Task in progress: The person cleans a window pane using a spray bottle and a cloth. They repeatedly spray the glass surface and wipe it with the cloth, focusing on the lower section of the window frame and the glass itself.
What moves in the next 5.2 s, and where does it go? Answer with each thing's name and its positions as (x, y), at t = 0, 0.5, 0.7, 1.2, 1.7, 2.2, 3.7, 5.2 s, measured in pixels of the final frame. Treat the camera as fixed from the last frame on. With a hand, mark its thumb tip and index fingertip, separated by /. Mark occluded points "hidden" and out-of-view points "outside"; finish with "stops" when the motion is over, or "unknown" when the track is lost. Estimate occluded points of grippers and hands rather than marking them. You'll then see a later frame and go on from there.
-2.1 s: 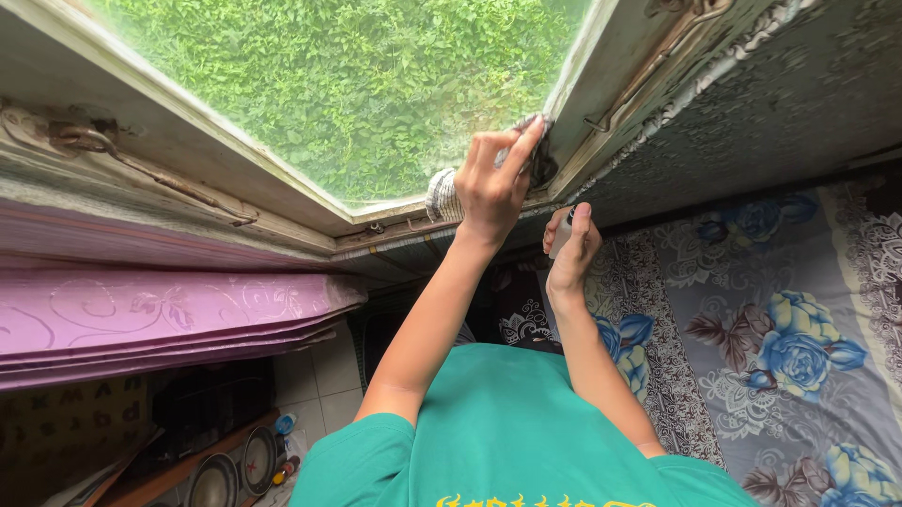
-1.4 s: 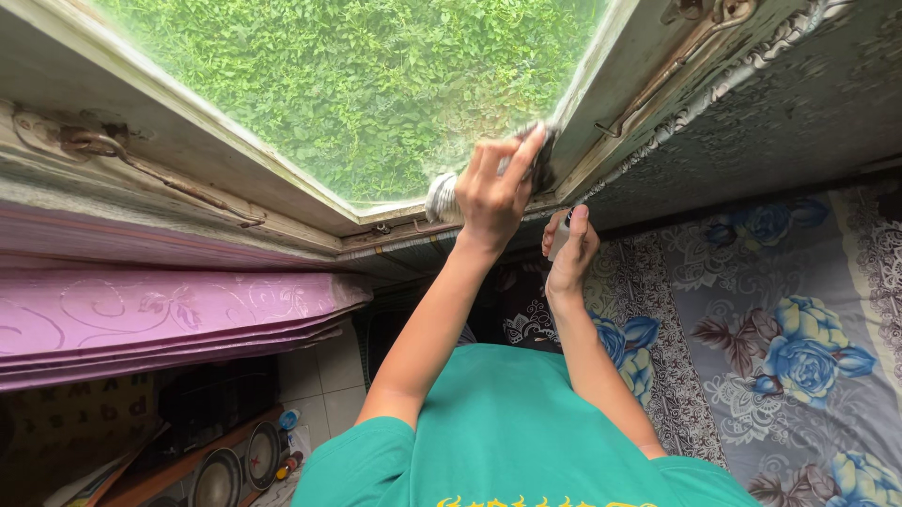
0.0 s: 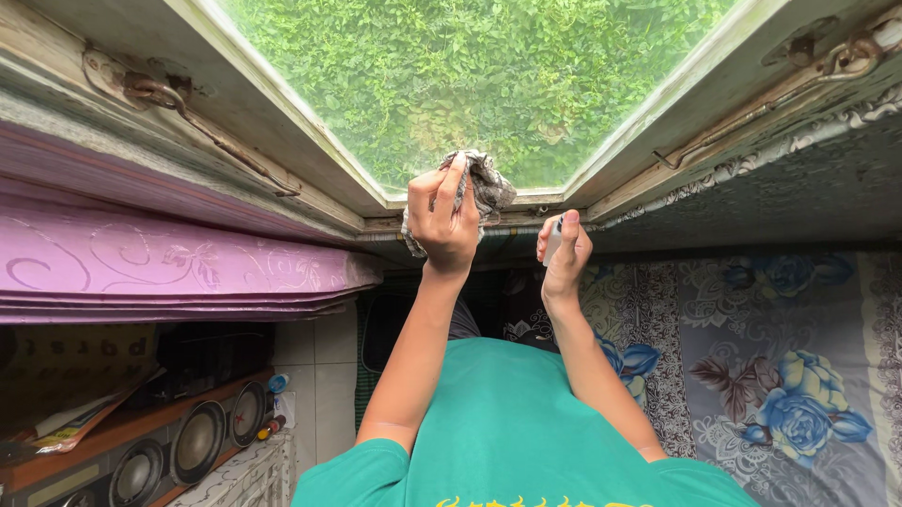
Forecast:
striped grey cloth: (471, 190) (465, 179) (462, 186) (456, 181) (460, 182) (439, 195) (394, 213) (381, 206)
small translucent spray bottle: (554, 241) (551, 240) (549, 242) (548, 247) (548, 245) (537, 244) (448, 241) (453, 243)
left hand: (468, 172)/(460, 158) (459, 158)/(451, 146) (462, 169)/(464, 153) (456, 162)/(455, 147) (457, 166)/(450, 153) (444, 183)/(439, 168) (388, 201)/(379, 189) (376, 189)/(361, 177)
right hand: (575, 214)/(548, 236) (573, 211)/(545, 235) (570, 214)/(543, 238) (569, 219)/(542, 242) (572, 220)/(544, 242) (560, 217)/(532, 240) (455, 210)/(446, 234) (474, 215)/(452, 237)

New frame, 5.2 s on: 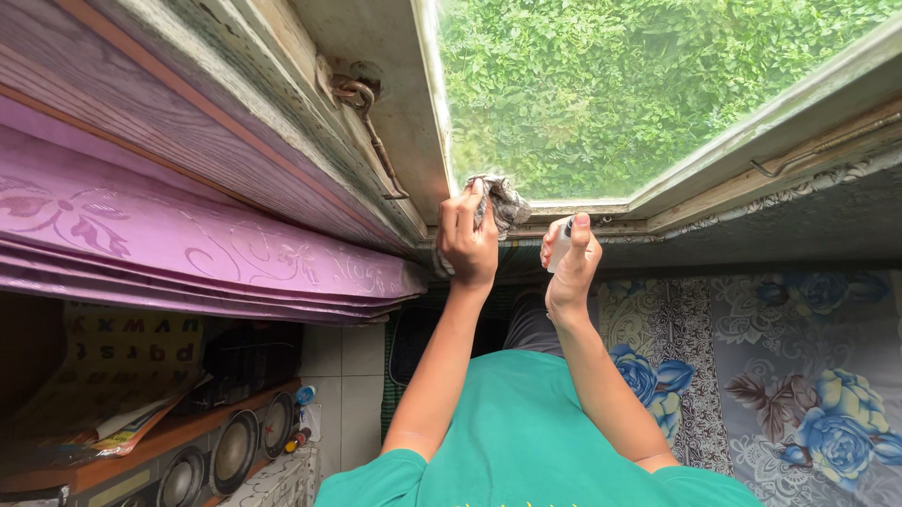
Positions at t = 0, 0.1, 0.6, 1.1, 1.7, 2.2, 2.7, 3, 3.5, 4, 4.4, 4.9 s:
striped grey cloth: (492, 208) (491, 205) (489, 204) (490, 187) (481, 182) (472, 185) (485, 153) (489, 147) (496, 137) (501, 130) (505, 194) (515, 162)
small translucent spray bottle: (560, 245) (562, 247) (563, 259) (556, 273) (550, 270) (568, 231) (581, 207) (590, 209) (615, 201) (622, 212) (617, 247) (627, 245)
left hand: (484, 192)/(477, 180) (485, 188)/(478, 177) (483, 189)/(485, 174) (479, 169)/(471, 158) (462, 161)/(450, 147) (458, 166)/(449, 149) (467, 133)/(461, 107) (463, 119)/(455, 100) (460, 118)/(444, 94) (456, 107)/(440, 81) (470, 172)/(457, 153) (502, 142)/(489, 121)
right hand: (587, 217)/(554, 240) (591, 219)/(558, 242) (592, 232)/(559, 252) (583, 245)/(550, 266) (578, 243)/(544, 264) (600, 206)/(562, 222) (622, 181)/(575, 200) (630, 176)/(582, 197) (657, 168)/(605, 192) (662, 177)/(610, 202) (651, 211)/(608, 235) (664, 211)/(618, 233)

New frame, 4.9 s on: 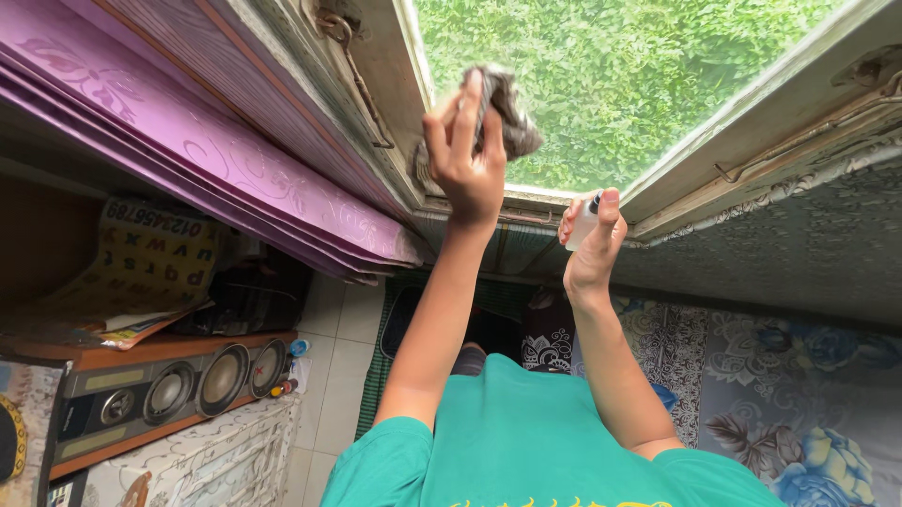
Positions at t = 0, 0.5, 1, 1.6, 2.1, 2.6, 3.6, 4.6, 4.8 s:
striped grey cloth: (493, 120) (494, 104) (499, 112) (492, 143) (538, 147) (546, 124) (584, 127) (652, 138) (670, 115)
small translucent spray bottle: (584, 221) (568, 213) (565, 209) (589, 191) (611, 230) (626, 221) (658, 192) (707, 190) (715, 191)
left hand: (488, 102)/(475, 76) (489, 91)/(481, 67) (494, 94)/(487, 67) (483, 130)/(479, 104) (544, 128)/(555, 104) (546, 103)/(550, 81) (575, 113)/(568, 87) (643, 115)/(646, 88) (658, 94)/(657, 66)
right hand: (617, 193)/(581, 212) (602, 186)/(567, 205) (599, 183)/(564, 200) (624, 164)/(589, 180) (657, 208)/(611, 216) (670, 197)/(625, 209) (701, 159)/(652, 179) (751, 155)/(692, 184) (760, 155)/(701, 184)

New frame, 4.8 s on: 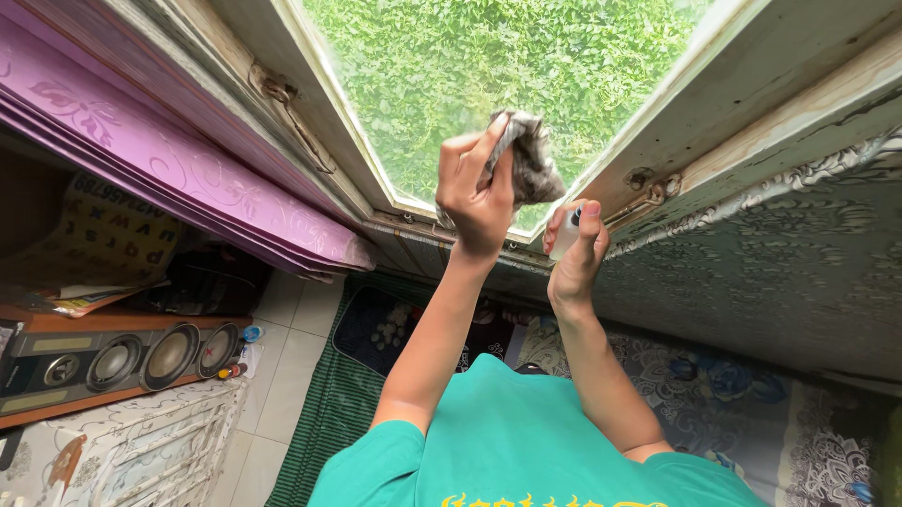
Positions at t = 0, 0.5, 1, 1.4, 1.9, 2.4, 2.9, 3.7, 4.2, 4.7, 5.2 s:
striped grey cloth: (516, 163) (491, 178) (454, 179) (373, 161) (357, 156) (329, 136) (366, 173) (385, 167) (456, 201) (383, 136) (387, 116)
small translucent spray bottle: (567, 232) (556, 235) (497, 245) (453, 236) (441, 223) (449, 215) (443, 220) (496, 249) (520, 265) (498, 233) (487, 214)
left hand: (511, 144)/(500, 120) (482, 157)/(476, 139) (452, 167)/(449, 150) (368, 143)/(353, 128) (343, 140)/(318, 114) (309, 124)/(283, 95) (353, 158)/(330, 136) (366, 150)/(344, 128) (438, 171)/(430, 162) (374, 118)/(358, 98) (382, 100)/(364, 77)
right hand: (599, 206)/(561, 224) (587, 212)/(549, 228) (523, 218)/(493, 234) (473, 208)/(450, 225) (459, 192)/(438, 209) (469, 183)/(447, 204) (452, 192)/(442, 215) (518, 220)/(492, 240) (541, 234)/(514, 254) (517, 203)/(495, 225) (506, 186)/(482, 208)

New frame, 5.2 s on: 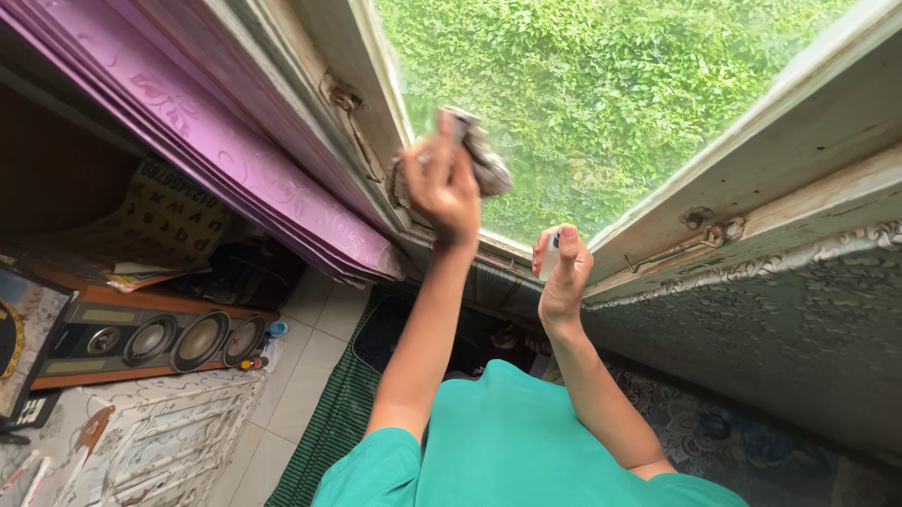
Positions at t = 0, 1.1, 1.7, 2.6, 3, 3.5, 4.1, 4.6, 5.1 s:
striped grey cloth: (465, 155) (585, 220) (633, 240) (583, 253) (599, 236) (622, 262) (616, 250) (605, 249) (620, 238)
small translucent spray bottle: (550, 255) (633, 290) (682, 312) (684, 310) (688, 320) (710, 331) (708, 329) (691, 325) (683, 323)
left hand: (461, 138)/(450, 119) (582, 196)/(584, 179) (654, 224)/(675, 211) (590, 234)/(601, 222) (591, 217)/(594, 200) (653, 254)/(688, 243) (662, 253)/(695, 240) (651, 254)/(682, 243) (670, 242)/(706, 227)
right hand: (573, 231)/(544, 248) (666, 270)/(624, 280) (720, 297)/(671, 301) (719, 288)/(682, 300) (725, 300)/(684, 308) (751, 310)/(703, 317) (752, 310)/(702, 316) (735, 303)/(686, 310) (727, 302)/(678, 309)

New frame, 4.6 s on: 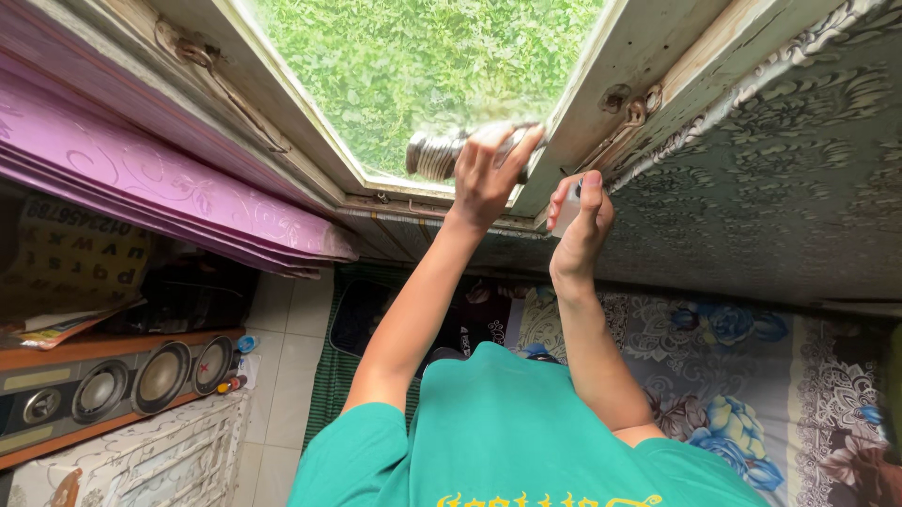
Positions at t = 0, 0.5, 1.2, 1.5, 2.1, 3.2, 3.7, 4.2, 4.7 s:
striped grey cloth: (471, 152) (474, 134) (482, 135) (476, 147) (472, 145) (496, 121) (499, 132) (551, 130) (552, 156)
small translucent spray bottle: (568, 210) (560, 210) (561, 213) (567, 208) (559, 206) (565, 207) (577, 218) (596, 227) (620, 231)
left hand: (519, 148)/(538, 125) (528, 128)/(547, 98) (535, 125)/(558, 93) (526, 140)/(547, 110) (521, 140)/(534, 110) (524, 112)/(539, 82) (550, 121)/(575, 91) (567, 109)/(591, 75) (578, 136)/(602, 111)
right hand: (600, 175)/(564, 197) (591, 176)/(556, 198) (590, 180)/(555, 202) (597, 177)/(562, 198) (589, 173)/(556, 194) (596, 176)/(561, 198) (608, 184)/(571, 208) (626, 195)/(586, 220) (653, 199)/(610, 222)

